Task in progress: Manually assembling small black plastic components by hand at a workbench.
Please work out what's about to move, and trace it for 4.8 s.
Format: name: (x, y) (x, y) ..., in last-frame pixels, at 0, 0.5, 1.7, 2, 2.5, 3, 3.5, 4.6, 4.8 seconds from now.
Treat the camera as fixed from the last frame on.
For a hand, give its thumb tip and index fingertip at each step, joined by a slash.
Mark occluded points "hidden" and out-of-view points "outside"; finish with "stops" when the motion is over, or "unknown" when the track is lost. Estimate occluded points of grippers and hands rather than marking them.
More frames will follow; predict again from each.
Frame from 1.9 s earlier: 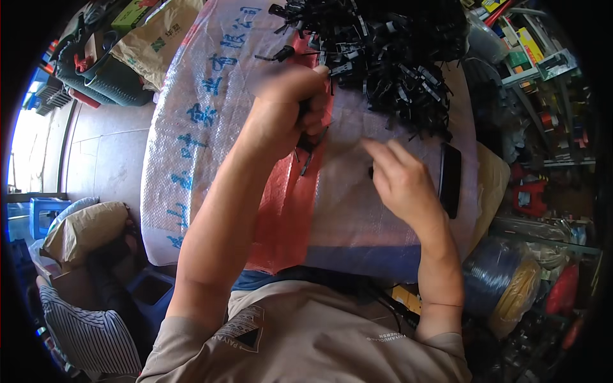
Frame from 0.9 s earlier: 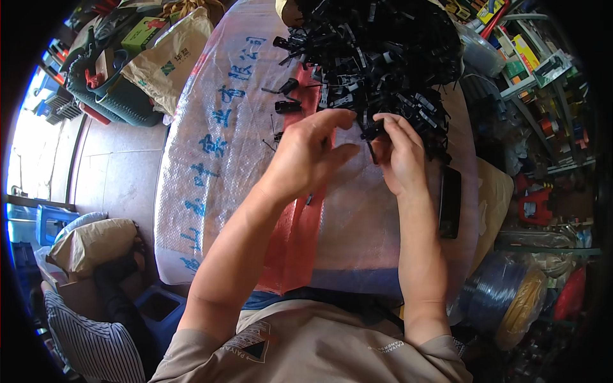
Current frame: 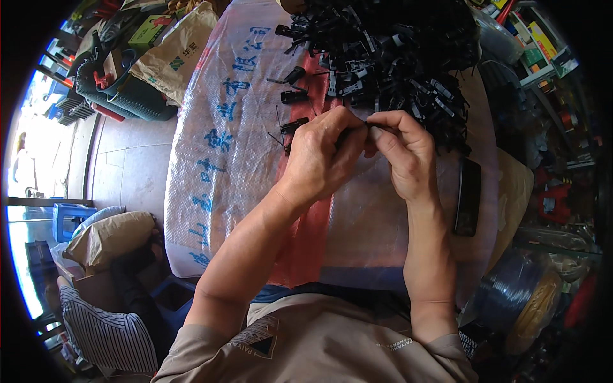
bunch of black plastic clips: hidden hidden hidden hidden hidden hidden hidden (263, 108) (283, 118)
small black plastic clip: hidden hidden (338, 109) (354, 102) (355, 116) (357, 121) (365, 114) hidden hidden
left hand: (361, 135)/(355, 134) (364, 132)/(367, 126) (323, 91)/(323, 74) (345, 109)/(352, 104) (359, 121)/(355, 117) (357, 124)/(357, 111) (358, 123)/(363, 115) (249, 72)/(260, 74) (288, 87)/(295, 79)
right hand: (377, 129)/(369, 120) (381, 139)/(375, 134) (359, 99)/(356, 94) (373, 111)/(372, 88) (371, 113)/(364, 100) (371, 117)/(369, 106) (374, 116)/(373, 117) (347, 78)/(342, 78) (363, 78)/(355, 71)

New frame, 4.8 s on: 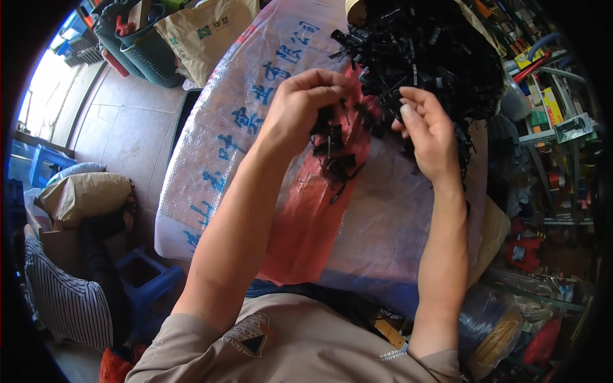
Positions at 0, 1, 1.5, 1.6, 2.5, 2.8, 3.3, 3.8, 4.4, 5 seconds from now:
bunch of black plastic clips: (323, 117) hidden hidden (355, 171) (303, 104) (321, 119) (369, 147) (367, 143) (363, 158) (358, 175)
small black plastic clip: (389, 113) (389, 134) (392, 138) (394, 139) hidden hidden hidden hidden hidden hidden
small black plastic clip: (338, 173) hidden hidden hidden (338, 180) (403, 158) (397, 145) (393, 141) (392, 145) (401, 154)
left hand: (338, 90)/(345, 85) (386, 143)/(386, 135) (388, 141)/(385, 143) (384, 129)/(382, 140) (299, 58)/(318, 65) (332, 80)/(334, 87) (391, 158)/(388, 137) (387, 147)/(384, 138) (383, 152)/(380, 147) (385, 143)/(390, 153)
right hand: (406, 105)/(400, 97) (400, 137)/(395, 129) (400, 143)/(395, 134) (403, 145)/(396, 138) (333, 186)/(341, 168) (413, 139)/(406, 135) (415, 130)/(395, 133) (404, 141)/(399, 133) (399, 148)/(393, 139) (410, 158)/(403, 154)

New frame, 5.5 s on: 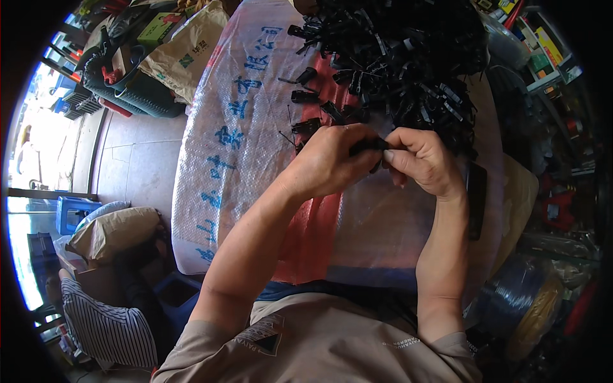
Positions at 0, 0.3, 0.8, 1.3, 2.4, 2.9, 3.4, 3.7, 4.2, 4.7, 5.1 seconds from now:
bunch of black plastic clips: (352, 158) (358, 153) (247, 105) hidden hidden hidden hidden hidden hidden hidden hidden
small black plastic clip: (375, 145) (370, 134) hidden hidden hidden hidden hidden hidden hidden hidden hidden
small black plastic clip: (332, 112) (338, 116) (346, 123) (352, 120) (368, 120) (370, 105) (377, 121) (372, 134) hidden hidden hidden
small black plastic clip: (355, 113) hidden hidden hidden hidden hidden hidden hidden (358, 129) (377, 127) (374, 129)
left hand: (374, 156)/(374, 143) (366, 134)/(370, 132) (242, 62)/(254, 60) (226, 65)/(225, 62) (369, 128)/(367, 121) (367, 122)/(362, 113) (374, 132)/(376, 110) (371, 145)/(375, 125) (304, 89)/(319, 81) (352, 130)/(357, 112) (374, 142)/(370, 125)
right hand: (387, 152)/(385, 158) (383, 136)/(377, 140) (368, 127)/(360, 118) (375, 127)/(366, 115) (384, 125)/(380, 114) (383, 119)/(383, 103) (386, 123)/(383, 124) (381, 140)/(379, 140) (365, 137)/(364, 120) (395, 106)/(387, 115) (389, 109)/(382, 119)

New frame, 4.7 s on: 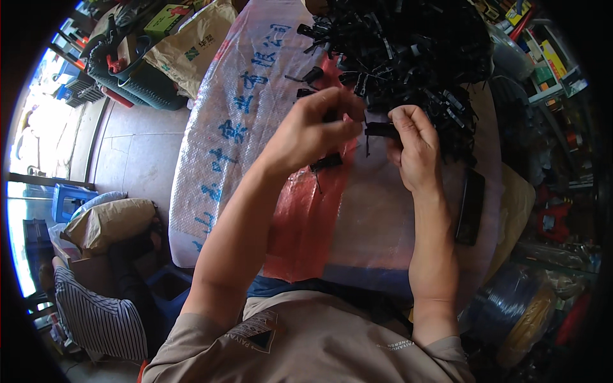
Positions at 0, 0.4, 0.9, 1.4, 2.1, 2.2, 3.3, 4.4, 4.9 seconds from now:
small black plastic clip: (328, 162) hidden hidden hidden (346, 147) (356, 137) (379, 124) (350, 108) hidden
small black plastic clip: (312, 142) (312, 142) (312, 142) (312, 142) (312, 142) (312, 142) hidden hidden (332, 131)
left hand: (356, 131)/(361, 113) (376, 143)/(374, 127) (371, 128)/(364, 130) (368, 128)/(370, 118) (277, 71)/(290, 69) (290, 76)/(299, 74) (375, 130)/(370, 128) (337, 109)/(348, 95) (291, 78)/(291, 82)
right hand: (399, 109)/(390, 117) (392, 112)/(386, 121) (385, 125)/(377, 117) (385, 128)/(380, 128) (355, 146)/(348, 133) (369, 135)/(361, 125) (391, 126)/(383, 117) (358, 132)/(356, 127) (343, 141)/(341, 125)

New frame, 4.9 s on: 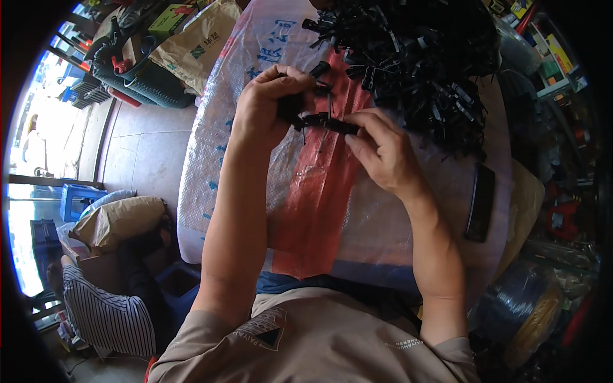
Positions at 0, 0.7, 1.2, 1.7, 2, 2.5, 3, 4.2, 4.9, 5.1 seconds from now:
small black plastic clip: (341, 126) (382, 114) (382, 117) (388, 119) (386, 139) hidden hidden hidden hidden hidden
small black plastic clip: (315, 120) (315, 120) (315, 120) (315, 120) (315, 120) (307, 124) (361, 104) (391, 111) (353, 108) hidden
left hand: (298, 73)/(299, 77) (381, 130)/(369, 114) (378, 123)/(373, 119) (380, 130)/(380, 117) (386, 154)/(387, 134) (206, 45)/(207, 39) (362, 117)/(359, 99) (382, 110)/(386, 111) (371, 117)/(372, 102) (298, 68)/(304, 64)
right hand: (353, 137)/(351, 120) (402, 111)/(393, 106) (391, 121)/(383, 109) (393, 127)/(390, 127) (395, 146)/(392, 143) (328, 129)/(317, 112) (386, 96)/(377, 91) (399, 119)/(393, 114) (380, 114)/(373, 112) (347, 68)/(334, 61)

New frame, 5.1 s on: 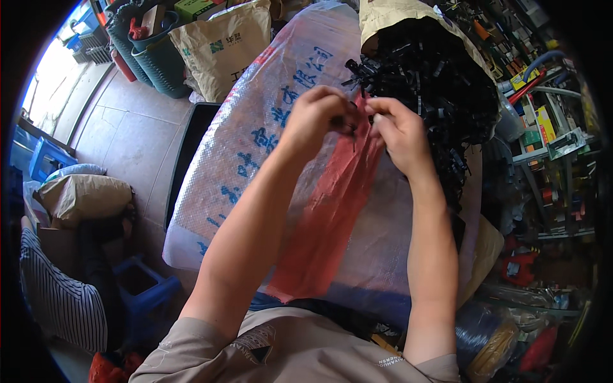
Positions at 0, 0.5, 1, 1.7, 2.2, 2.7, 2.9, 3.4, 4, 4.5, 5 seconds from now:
small black plastic clip: (344, 130) (345, 139) (401, 154) (408, 160) (403, 160) (405, 159) (407, 161) (394, 169) (326, 118) hidden hidden
small black plastic clip: (350, 109) (350, 109) (350, 109) (350, 109) (350, 109) (350, 109) (350, 109) (350, 109) (332, 159) (391, 168) (388, 169)
left hand: (338, 104)/(343, 102) (324, 91)/(328, 93) (389, 158)/(388, 139) (393, 163)/(396, 154) (392, 161)/(388, 157) (398, 154)/(392, 155) (400, 160)/(397, 157) (391, 181)/(392, 164) (330, 95)/(334, 93) (398, 174)/(392, 161) (393, 174)/(391, 170)
right hand: (376, 117)/(367, 107) (353, 144)/(345, 135) (417, 141)/(403, 145) (417, 149)/(403, 146) (404, 161)/(398, 155) (407, 165)/(402, 156) (406, 167)/(401, 164) (398, 177)/(393, 175) (346, 167)/(341, 150) (411, 170)/(405, 161) (402, 175)/(397, 168)

